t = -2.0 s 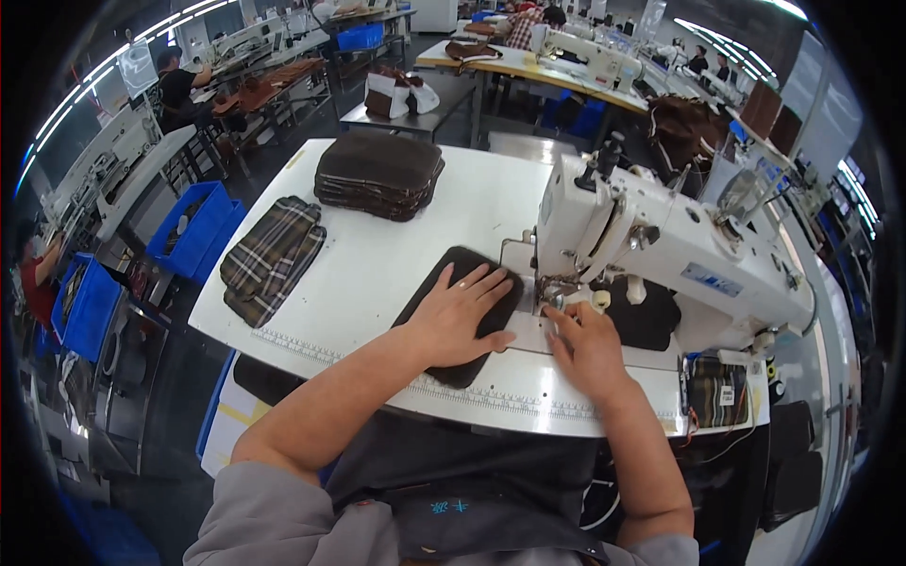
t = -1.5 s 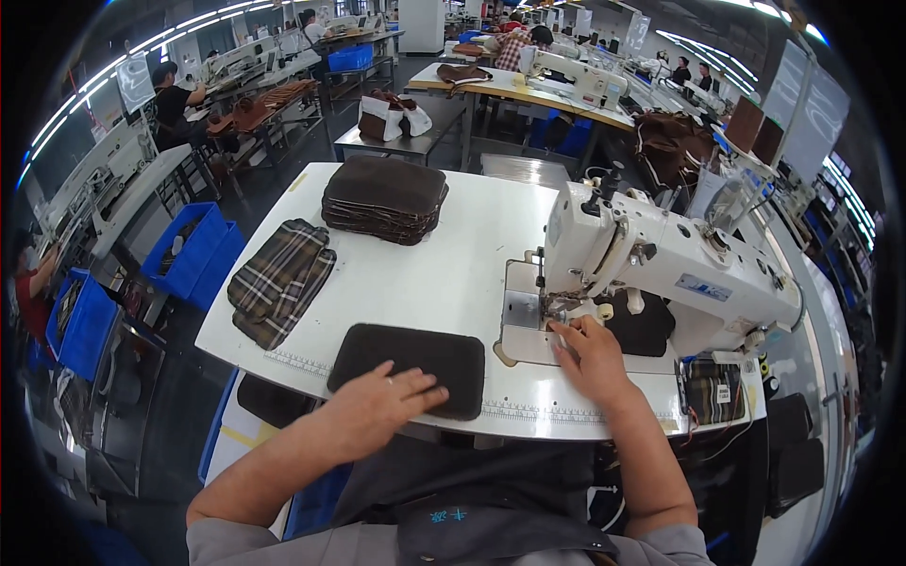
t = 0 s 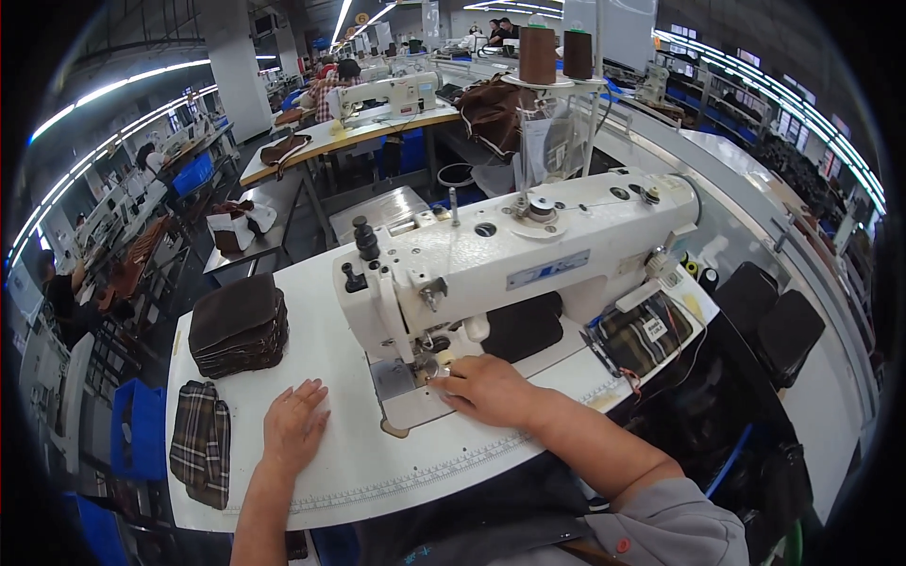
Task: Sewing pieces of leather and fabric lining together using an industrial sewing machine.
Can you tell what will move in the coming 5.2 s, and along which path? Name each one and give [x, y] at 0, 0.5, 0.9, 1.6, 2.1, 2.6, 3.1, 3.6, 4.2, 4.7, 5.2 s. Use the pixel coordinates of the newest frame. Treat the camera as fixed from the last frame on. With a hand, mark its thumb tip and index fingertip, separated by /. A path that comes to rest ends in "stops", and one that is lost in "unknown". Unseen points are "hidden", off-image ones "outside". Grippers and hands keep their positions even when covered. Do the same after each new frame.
dark leather panel: [522, 325] [522, 325] [522, 325] [522, 325] [522, 325] [522, 325] [514, 311] [544, 421] [497, 445] [501, 443] [484, 457]
left hand: [327, 418]/[328, 394] outside unknown
right hand: [447, 398]/[434, 383] [441, 392]/[432, 381] [433, 383]/[422, 370] [447, 378]/[445, 377] [449, 394]/[450, 391] [517, 401]/[517, 391] [525, 391]/[527, 383] [530, 378]/[525, 386] [521, 396]/[528, 399] [525, 393]/[522, 388] [510, 412]/[514, 407]

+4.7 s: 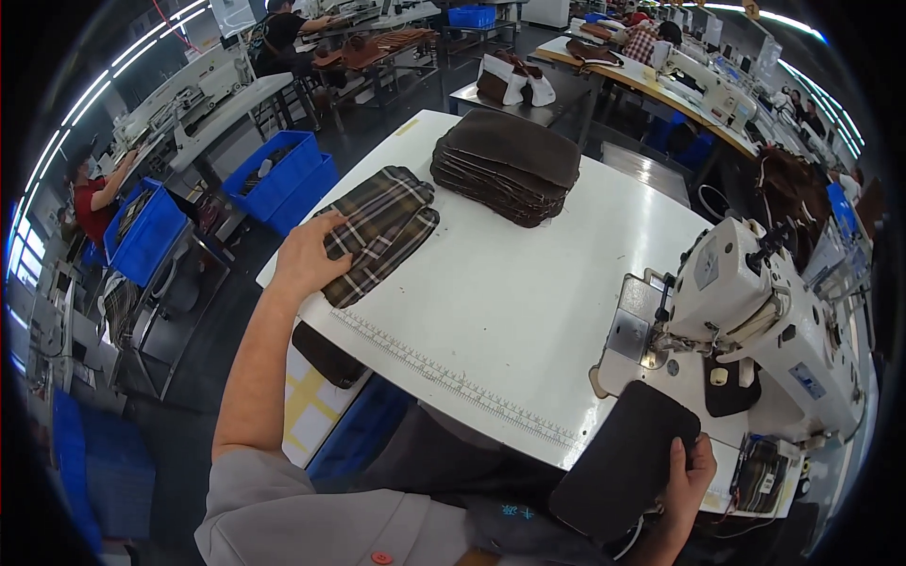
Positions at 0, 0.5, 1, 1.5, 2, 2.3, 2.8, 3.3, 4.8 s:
dark leather panel: [624, 461] [611, 463] [612, 462] [611, 461] [626, 465] [646, 483] [557, 459] [594, 473] [607, 485]
plaid fabric lining piece: [371, 231] [356, 232] [360, 234] [340, 185] [506, 380] [514, 399] [597, 386] [622, 432] [619, 441]
left hand: [347, 255]/[345, 222] [312, 271]/[318, 252] [320, 268]/[326, 253] [288, 202]/[289, 203] [541, 466]/[558, 447] [537, 335]/[535, 292] [555, 371]/[530, 357] [624, 434]/[623, 422] [598, 448]/[592, 432]
right hand: [677, 439]/[676, 433] [655, 444]/[658, 442] [657, 442]/[659, 444] [657, 441]/[657, 447] [685, 438]/[673, 458] [717, 445]/[702, 436] [575, 428]/[583, 420] [609, 455]/[632, 447] [619, 467]/[632, 468]

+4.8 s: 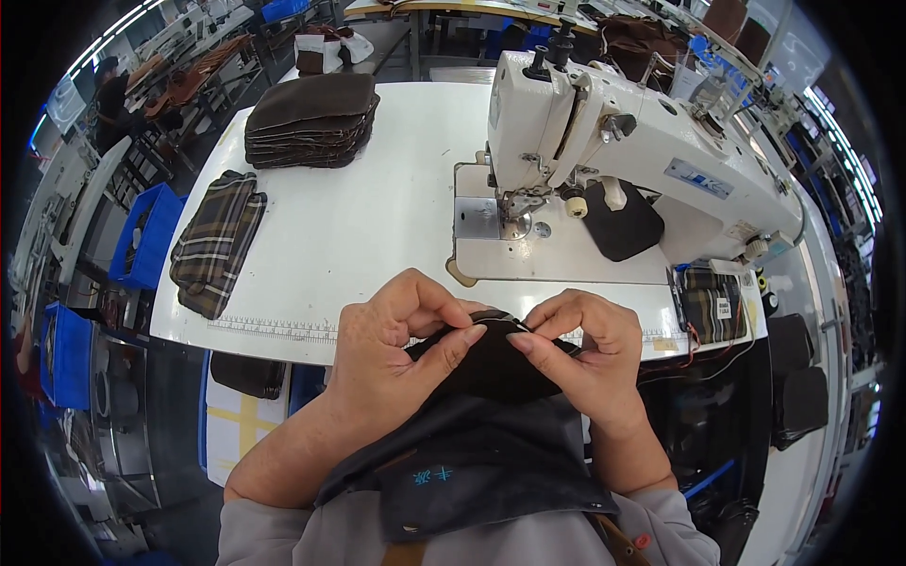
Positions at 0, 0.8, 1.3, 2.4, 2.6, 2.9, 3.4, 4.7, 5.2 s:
dark leather panel: [491, 364] [490, 361] [488, 361] [452, 314] [447, 301] [447, 298] [456, 290] [458, 266] [458, 266]
plaid fabric lining piece: [494, 314] [500, 317] hidden hidden hidden hidden [462, 366] hidden hidden
left hand: [472, 330]/[455, 315] [474, 330]/[476, 313] [470, 327]/[470, 314] [484, 227]/[480, 221] [483, 215]/[477, 205] [485, 216]/[480, 203] [490, 214]/[482, 209] [480, 354]/[493, 319] [470, 348]/[483, 341]
right hand: [512, 342]/[528, 338] [505, 341]/[531, 337] [503, 343]/[529, 338] [516, 274]/[502, 260] [513, 263]/[501, 248] [515, 261]/[503, 249] [516, 255]/[509, 246] [521, 350]/[519, 323] [508, 380]/[507, 351]

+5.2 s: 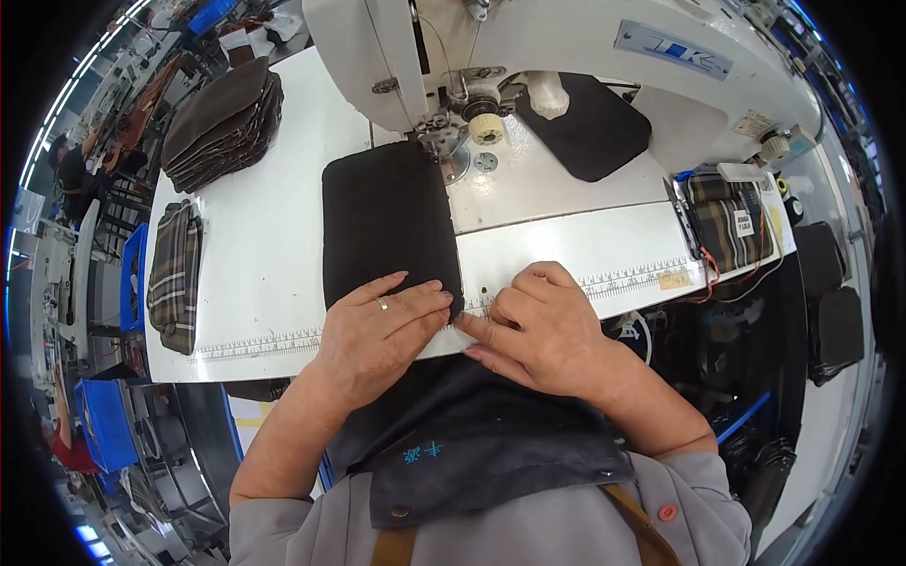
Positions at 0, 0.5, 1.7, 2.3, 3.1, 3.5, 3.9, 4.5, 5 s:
dark leather panel: [391, 233] [391, 235] [386, 221] [373, 165] [338, 176] [344, 206] [355, 220] [355, 200] [358, 197]
left hand: [428, 324]/[440, 314] [436, 329]/[443, 319] [409, 316]/[442, 303] [399, 228]/[430, 216] [409, 209]/[417, 167] [429, 252]/[432, 174] [428, 283]/[445, 204] [427, 262]/[447, 231] [424, 256]/[443, 232]
right hand: [479, 353]/[468, 322] [486, 331]/[471, 301] [487, 316]/[473, 296] [472, 234]/[463, 215] [470, 213]/[462, 180] [470, 227]/[461, 202] [469, 272]/[467, 249] [472, 263]/[467, 247] [478, 242]/[471, 231]

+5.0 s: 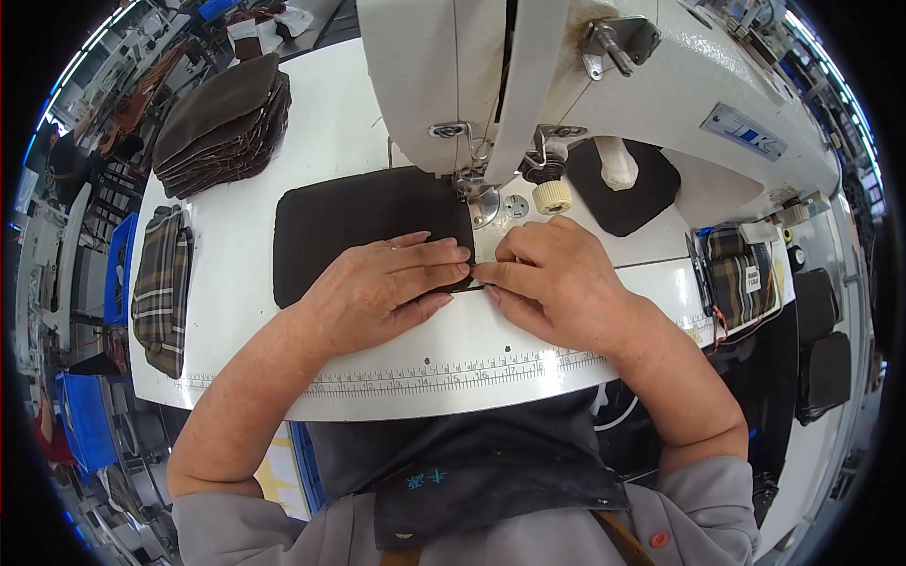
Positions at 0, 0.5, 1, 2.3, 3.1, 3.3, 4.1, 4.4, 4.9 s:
dark leather panel: [371, 229] [358, 191] [349, 208] [402, 297] [401, 282] [401, 281] [399, 229] [397, 192] [397, 197]
left hand: [438, 299]/[461, 275] [432, 247]/[452, 224] [441, 238]/[451, 209] [426, 244]/[409, 177] [435, 369]/[467, 320] [441, 371]/[468, 322] [435, 315]/[466, 269] [435, 274]/[459, 231] [441, 273]/[457, 256]
right hand: [498, 290]/[493, 279] [485, 266]/[475, 230] [485, 263]/[479, 218] [484, 323]/[477, 287] [488, 393]/[482, 354] [490, 392]/[487, 360] [492, 323]/[492, 294] [489, 285]/[488, 258] [489, 297]/[480, 274]

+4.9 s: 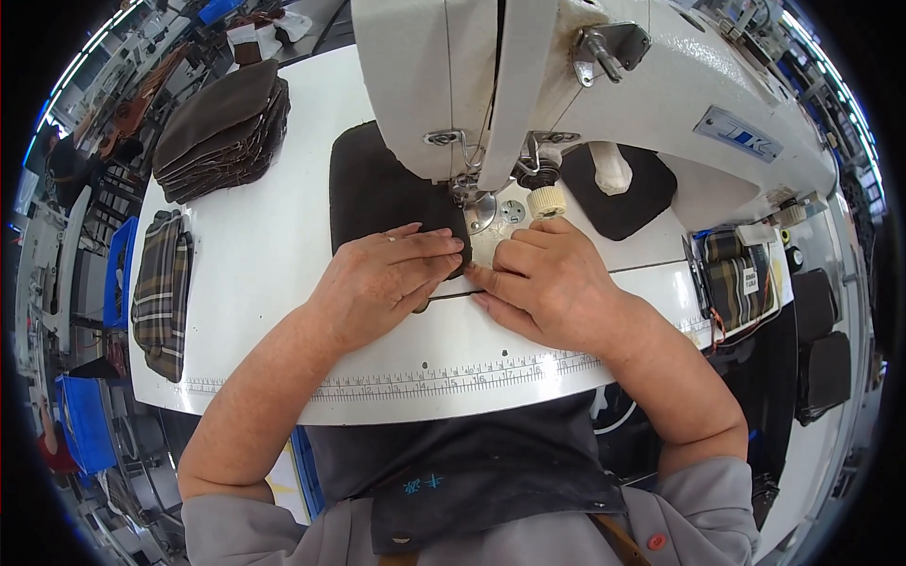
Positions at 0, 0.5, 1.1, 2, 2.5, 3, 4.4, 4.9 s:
dark leather panel: [396, 202] [398, 202] [388, 188] [354, 212] [347, 231] [357, 254] [357, 215] [362, 210]
left hand: [439, 278]/[455, 261] [441, 286]/[459, 263] [432, 257]/[453, 237] [454, 240]/[454, 212] [438, 246]/[450, 213] [449, 262]/[454, 215] [420, 267]/[454, 233] [423, 263]/[448, 238]
right hand: [487, 301]/[478, 279] [496, 288]/[494, 272] [485, 271]/[476, 238] [487, 263]/[483, 221] [487, 267]/[482, 231] [489, 271]/[483, 241] [478, 278]/[475, 254] [493, 264]/[497, 252]

